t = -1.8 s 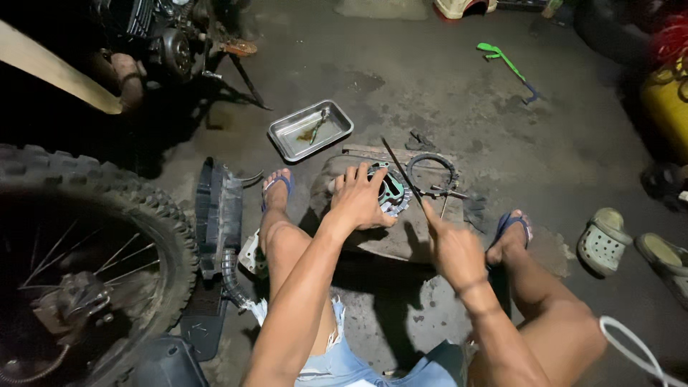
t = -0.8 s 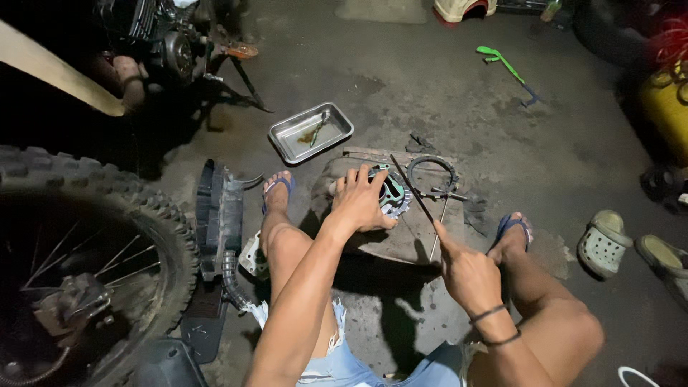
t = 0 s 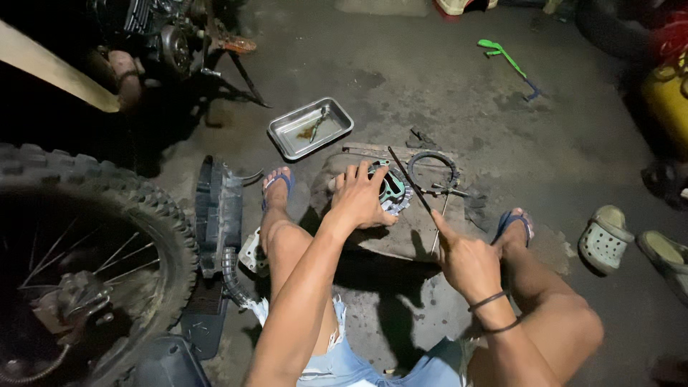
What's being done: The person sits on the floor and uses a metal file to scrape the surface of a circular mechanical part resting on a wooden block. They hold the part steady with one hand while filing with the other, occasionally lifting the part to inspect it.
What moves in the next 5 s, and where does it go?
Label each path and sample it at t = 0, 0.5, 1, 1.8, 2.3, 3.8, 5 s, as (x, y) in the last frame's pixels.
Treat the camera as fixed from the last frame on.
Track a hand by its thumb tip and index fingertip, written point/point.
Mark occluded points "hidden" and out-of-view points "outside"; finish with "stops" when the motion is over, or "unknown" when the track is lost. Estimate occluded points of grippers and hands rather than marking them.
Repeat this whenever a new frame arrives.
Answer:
thin orange metal file blade: (412, 183) (403, 169) (406, 176) (420, 193) (403, 168) (452, 178) (455, 159)
toothed metal clutch plate ring: (385, 189) (386, 189) (385, 188) (384, 189) (384, 189) (400, 199) (412, 219)
left hand: (396, 223)/(385, 169) (396, 223)/(385, 169) (396, 224)/(385, 169) (396, 222)/(384, 169) (395, 222)/(384, 169) (400, 238)/(410, 180) (402, 255)/(425, 205)
right hand: (446, 248)/(434, 214) (435, 218)/(423, 192) (439, 238)/(429, 206) (454, 259)/(442, 224) (431, 221)/(418, 194) (457, 229)/(459, 219) (447, 208)/(464, 190)

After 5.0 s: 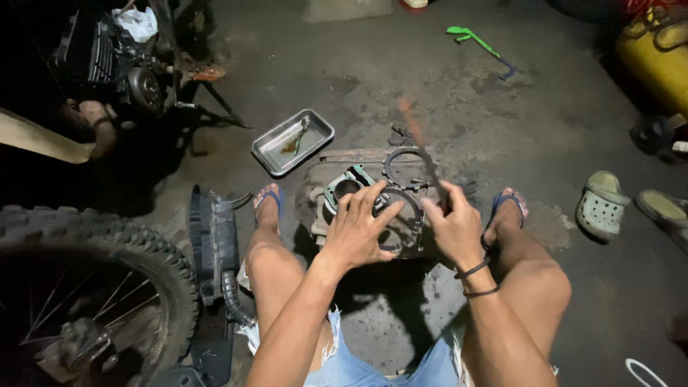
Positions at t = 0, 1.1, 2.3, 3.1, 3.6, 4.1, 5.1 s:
thin orange metal file blade: (425, 154) (428, 175) (432, 150) (422, 154) (424, 150) (423, 150) (375, 183)
toothed metal clutch plate ring: (391, 219) (398, 225) (387, 185) (383, 179) (385, 181) (385, 180) (338, 161)
left hand: (389, 256)/(401, 204) (395, 262)/(409, 206) (359, 196)/(348, 175) (358, 197)/(343, 175) (362, 204)/(348, 176) (360, 207)/(347, 176) (339, 190)/(326, 184)
right hand: (424, 203)/(439, 183) (424, 206)/(417, 206) (425, 201)/(422, 195) (410, 206)/(411, 193) (409, 204)/(411, 192) (409, 205)/(411, 195) (403, 241)/(398, 214)

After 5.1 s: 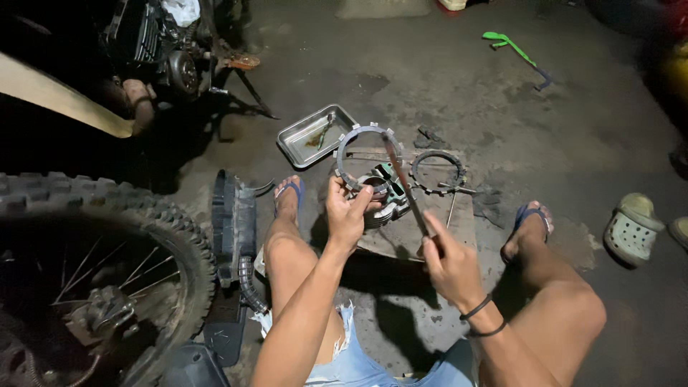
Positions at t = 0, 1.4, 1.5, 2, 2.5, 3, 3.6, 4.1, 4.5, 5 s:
thin orange metal file blade: (405, 183) (425, 217) (416, 227) (418, 229) (505, 185) (499, 184) (479, 192) (467, 189) (458, 202) (454, 205)
toothed metal clutch plate ring: (369, 158) (335, 148) (339, 148) (340, 147) (346, 154) (374, 190) (376, 193) (378, 190) (386, 189) (387, 194)
left hand: (368, 187)/(354, 180) (340, 178)/(323, 175) (343, 178)/(326, 176) (343, 177)/(328, 176) (344, 179)/(333, 173) (368, 203)/(354, 190) (357, 201)/(344, 179) (396, 219)/(357, 167) (391, 223)/(381, 162) (393, 230)/(378, 164)
right hand: (428, 243)/(425, 216) (453, 277)/(446, 247) (441, 280)/(433, 248) (447, 278)/(437, 247) (499, 245)/(513, 218) (496, 244)/(507, 218) (484, 247)/(494, 219) (478, 249)/(484, 222) (474, 253)/(472, 229) (469, 254)/(468, 230)

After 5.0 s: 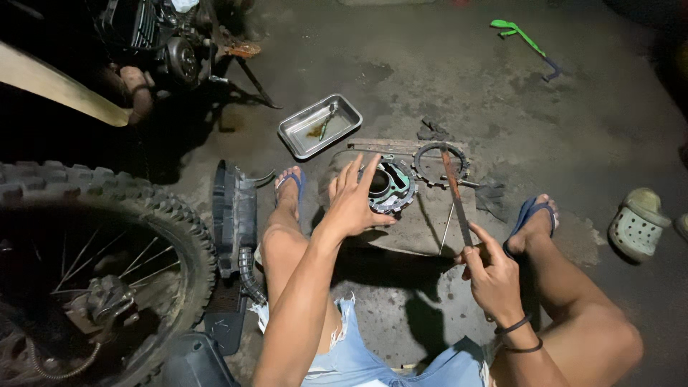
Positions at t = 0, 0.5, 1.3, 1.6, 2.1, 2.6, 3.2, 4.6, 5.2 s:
thin orange metal file blade: (456, 198) (453, 199) (450, 207) (433, 218) (413, 219) (415, 218) (413, 217) (413, 215) (410, 211)
left hand: (393, 223)/(379, 156) (390, 219)/(372, 160) (396, 215)/(375, 157) (397, 208)/(377, 149) stops
right hand: (470, 248)/(470, 223) (469, 251)/(469, 226) (461, 250)/(461, 234) (449, 260)/(447, 233) (438, 273)/(431, 237) (442, 272)/(432, 238) (444, 270)/(433, 235) (444, 269)/(432, 232) (449, 270)/(427, 231)

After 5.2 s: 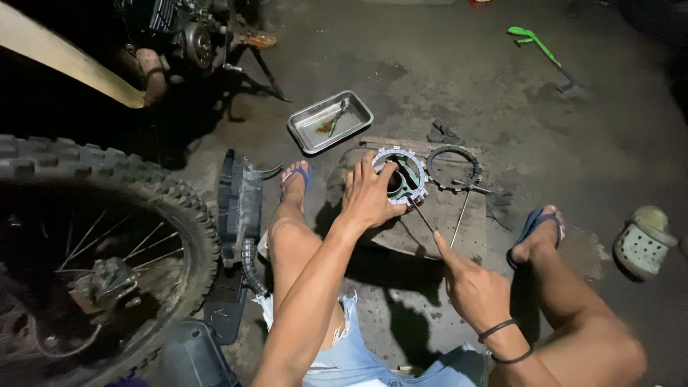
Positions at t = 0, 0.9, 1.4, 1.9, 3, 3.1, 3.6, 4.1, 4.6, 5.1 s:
right hand: (456, 275)/(437, 235) (456, 279)/(440, 238) (458, 273)/(437, 231) (455, 272)/(437, 230) (468, 281)/(440, 237) (462, 277)/(434, 231) (458, 277)/(437, 237) (450, 278)/(440, 238) (465, 283)/(439, 237) (452, 274)/(436, 234)

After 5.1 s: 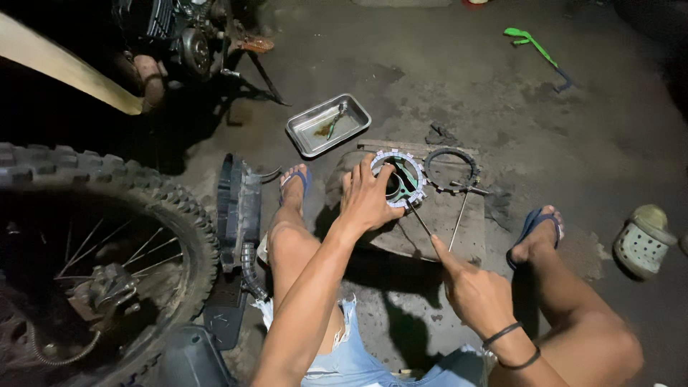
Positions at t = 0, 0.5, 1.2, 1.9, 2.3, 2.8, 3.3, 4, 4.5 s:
thin orange metal file blade: (419, 218) (420, 219) (422, 221) (419, 217) (423, 222) (420, 218) (419, 216) (498, 211) (459, 222)
right hand: (452, 276)/(435, 236) (457, 282)/(437, 236) (463, 285)/(438, 240) (456, 276)/(436, 234) (458, 285)/(440, 239) (451, 276)/(436, 235) (457, 278)/(437, 234) (498, 248)/(507, 220) (472, 263)/(472, 231)

